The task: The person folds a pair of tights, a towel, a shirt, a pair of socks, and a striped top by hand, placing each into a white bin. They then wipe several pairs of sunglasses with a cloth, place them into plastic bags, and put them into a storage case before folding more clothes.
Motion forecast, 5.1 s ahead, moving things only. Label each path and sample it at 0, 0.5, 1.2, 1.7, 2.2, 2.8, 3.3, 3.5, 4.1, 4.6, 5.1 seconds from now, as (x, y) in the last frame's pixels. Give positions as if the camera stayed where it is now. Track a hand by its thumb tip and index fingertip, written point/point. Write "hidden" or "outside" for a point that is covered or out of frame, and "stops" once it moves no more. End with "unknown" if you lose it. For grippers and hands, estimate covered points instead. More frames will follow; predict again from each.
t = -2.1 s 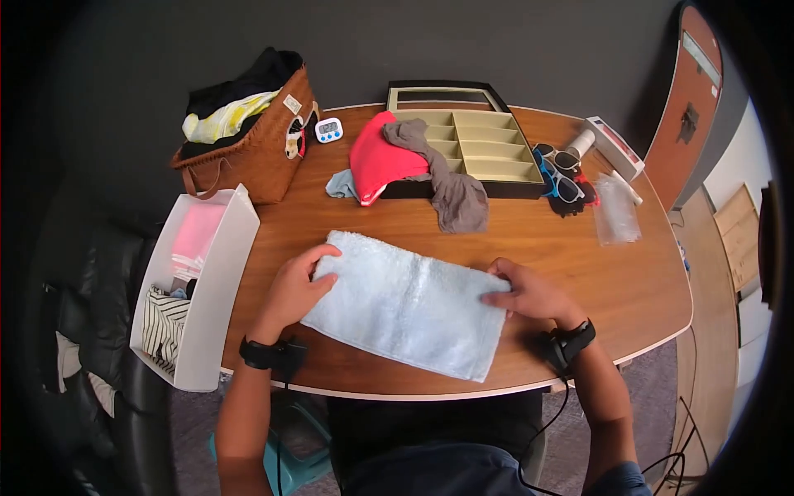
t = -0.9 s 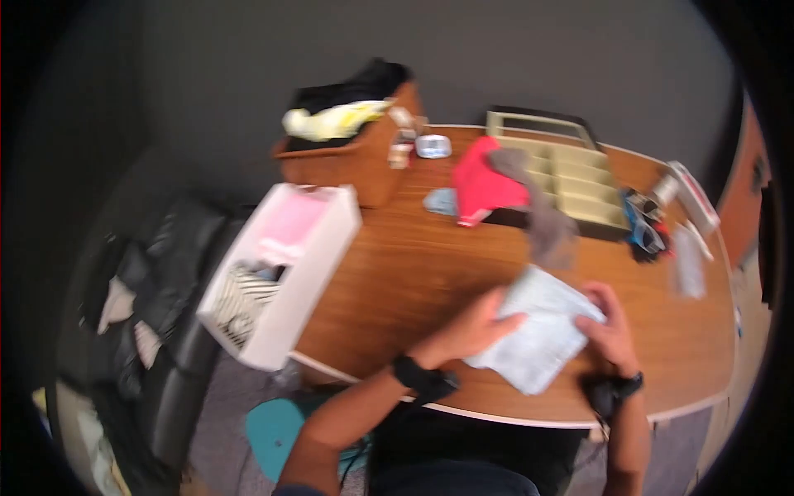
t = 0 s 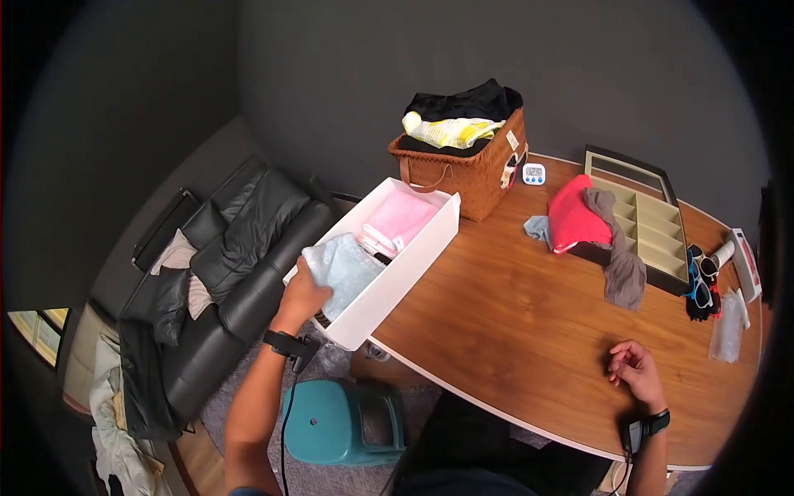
red shorts: (572, 216) (572, 216) (572, 216) (579, 212) (587, 230) (581, 361) (592, 362) (598, 357) (592, 359) (590, 376) (595, 357)
left hand: (327, 291)/(306, 260) (314, 298)/(291, 260) (439, 259)/(440, 243) (567, 224)/(567, 210) (585, 194)/(594, 194) (551, 348)/(548, 341) (574, 341)/(575, 327) (577, 339)/(577, 328) (574, 330)/(565, 306) (575, 346)/(576, 333) (560, 345)/(552, 316)
right hand: (613, 367)/(615, 353) (611, 369)/(611, 358) (615, 366)/(607, 359) (613, 368)/(604, 364) (616, 362)/(621, 328) (621, 359)/(622, 346) (637, 352)/(646, 331) (630, 351)/(653, 310) (618, 360)/(639, 326) (612, 378)/(620, 361) (617, 361)/(627, 320)

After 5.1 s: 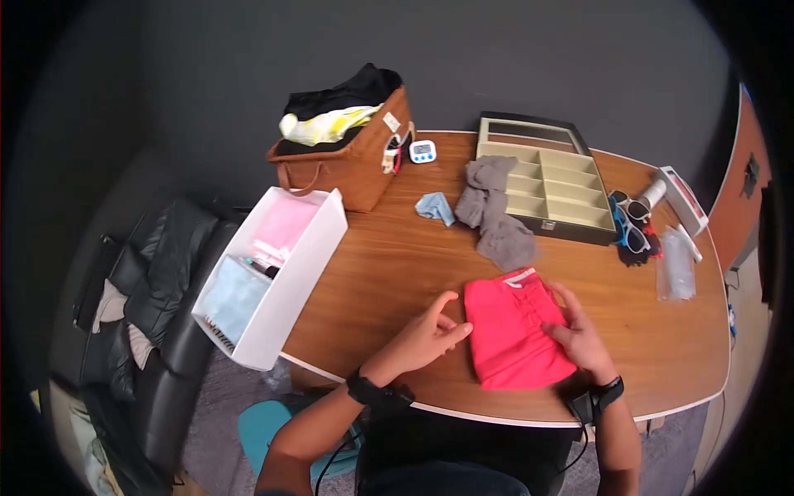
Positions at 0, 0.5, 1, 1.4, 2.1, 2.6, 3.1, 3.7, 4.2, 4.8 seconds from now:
red shorts: (516, 331) (468, 317) (273, 200) (287, 224) (279, 226) stops
gray tights: (495, 218) (495, 218) (495, 218) (495, 218) (500, 209) (532, 294) (515, 327) (536, 325) (536, 321) (538, 327)
left hand: (469, 328)/(456, 297) (447, 322)/(451, 278) (256, 222)/(250, 204) (268, 243)/(262, 227) (526, 259)/(517, 264) (530, 324)/(523, 320) (505, 329)/(499, 311) (517, 344)/(514, 295) (380, 291)/(384, 282) (343, 302)/(350, 292)
right hand: (543, 332)/(545, 286) (537, 342)/(538, 294) (532, 351)/(527, 310) (528, 351)/(520, 321) (553, 314)/(543, 296) (546, 342)/(540, 335) (546, 340)/(547, 312) (616, 319)/(615, 314) (682, 339)/(681, 334) (665, 346)/(667, 338)

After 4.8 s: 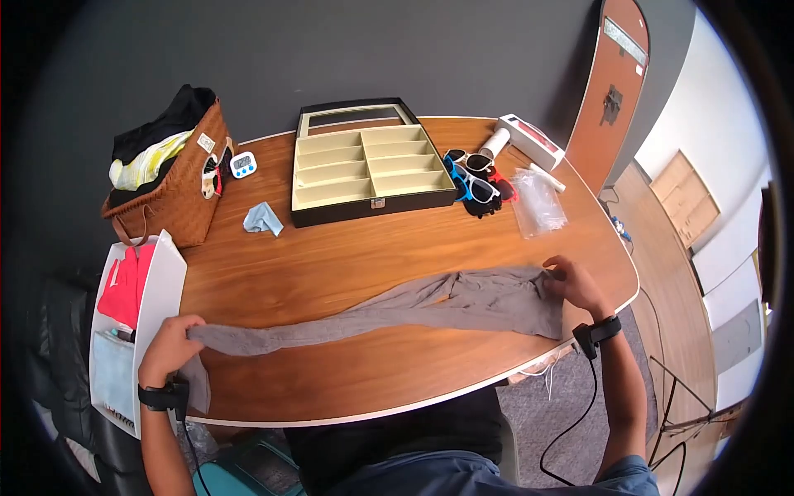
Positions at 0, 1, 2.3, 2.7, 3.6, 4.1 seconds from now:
gray tights: (397, 308) (367, 318) (398, 321) (403, 318) (399, 269) (372, 269)
left hand: (201, 346)/(203, 333) (197, 360)/(198, 337) (191, 355)/(190, 339) (228, 337)/(222, 329) (194, 274)/(191, 275) (209, 257)/(193, 260)
right hand: (549, 279)/(549, 271) (567, 272)/(565, 250) (567, 276)/(569, 254) (563, 264)/(564, 260) (567, 240)/(568, 242) (575, 240)/(575, 241)

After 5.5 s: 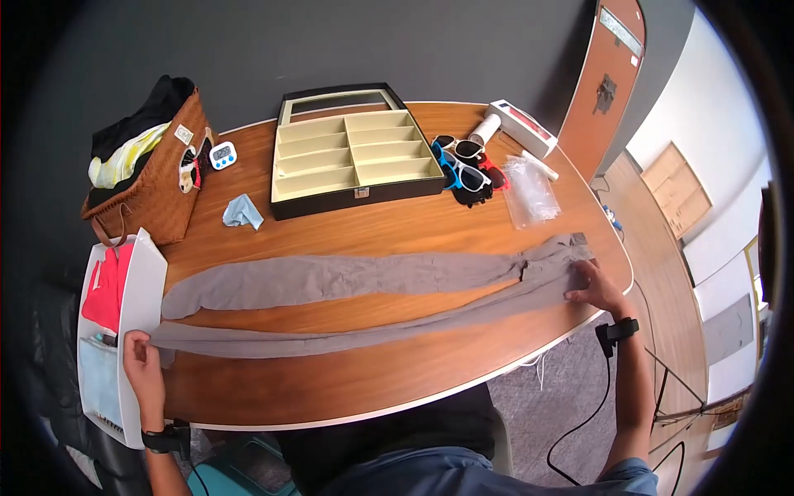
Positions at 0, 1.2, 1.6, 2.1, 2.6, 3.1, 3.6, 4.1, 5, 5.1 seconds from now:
gray tights: (385, 332) (348, 329) (369, 330) (407, 326) (412, 273) (413, 250) (452, 298) (475, 258) (465, 257) (461, 265)
left hand: (150, 347)/(148, 341) (189, 362)/(179, 350) (239, 358)/(235, 346) (216, 351)/(205, 328) (208, 286)/(205, 282) (232, 283)/(235, 278) (472, 251)/(475, 246) (468, 258)/(472, 243) (458, 255)/(460, 248) (448, 264)/(451, 259)
right hand: (568, 298)/(575, 267) (514, 313)/(520, 290) (506, 318)/(508, 300) (537, 289)/(532, 269) (569, 242)/(566, 234) (561, 262)/(560, 254) (544, 281)/(541, 270) (576, 243)/(574, 226) (603, 273)/(600, 270) (604, 279)/(602, 274)

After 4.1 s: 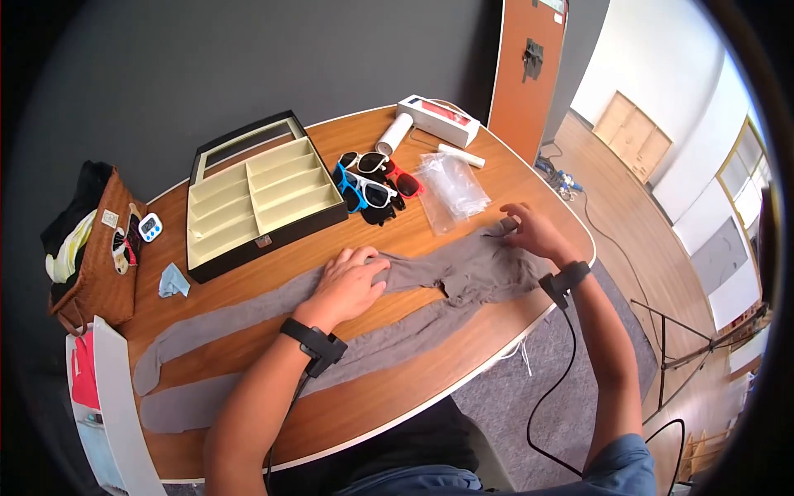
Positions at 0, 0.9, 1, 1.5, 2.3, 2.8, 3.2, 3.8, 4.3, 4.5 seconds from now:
gray tights: (403, 274) (389, 278) (385, 288) (348, 312) (296, 366) (281, 376) (271, 386) (339, 361) (374, 344) (276, 404)
left hand: (381, 284)/(384, 266) (358, 289)/(359, 281) (343, 303)/(346, 298) (300, 323)/(295, 308) (177, 368)/(174, 354) (142, 412)/(137, 400) (136, 423)/(137, 411) (159, 414)/(153, 405) (188, 409)/(188, 398) (181, 400)/(215, 377)
right hand: (510, 234)/(505, 215) (552, 257)/(549, 255) (554, 263)/(551, 259) (544, 285)/(540, 264) (461, 303)/(455, 291) (469, 304)/(463, 296) (476, 308)/(471, 301) (538, 266)/(546, 264) (579, 173)/(576, 149) (322, 374)/(297, 304)

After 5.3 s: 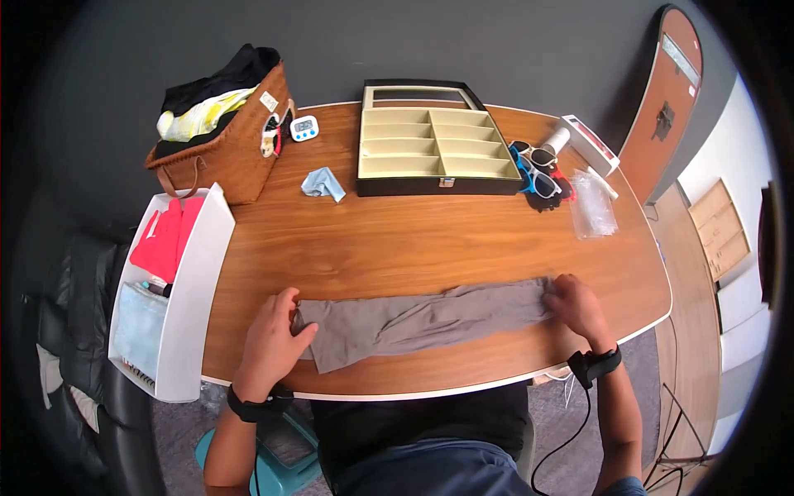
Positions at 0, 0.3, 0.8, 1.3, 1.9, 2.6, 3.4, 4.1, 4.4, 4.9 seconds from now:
gray tights: (428, 320) (469, 311) (438, 332) (446, 328) (450, 328) (410, 341) (158, 278) (161, 270) stops
left hand: (314, 328)/(297, 295) (358, 333)/(347, 302) (359, 323)/(358, 308) (427, 354)/(429, 340) (420, 346)/(424, 330) (398, 330)/(382, 284) (147, 251)/(139, 235) (399, 251)/(403, 252) (386, 242)/(392, 247) (388, 244)/(394, 251)
right hand: (550, 295)/(561, 291) (576, 250)/(581, 242) (507, 281)/(521, 270) (489, 318)/(494, 291) (479, 310)/(492, 294) (418, 346)/(416, 325) (361, 335)/(349, 320) (486, 274)/(475, 257) (601, 202)/(619, 191) (592, 238)/(599, 227)

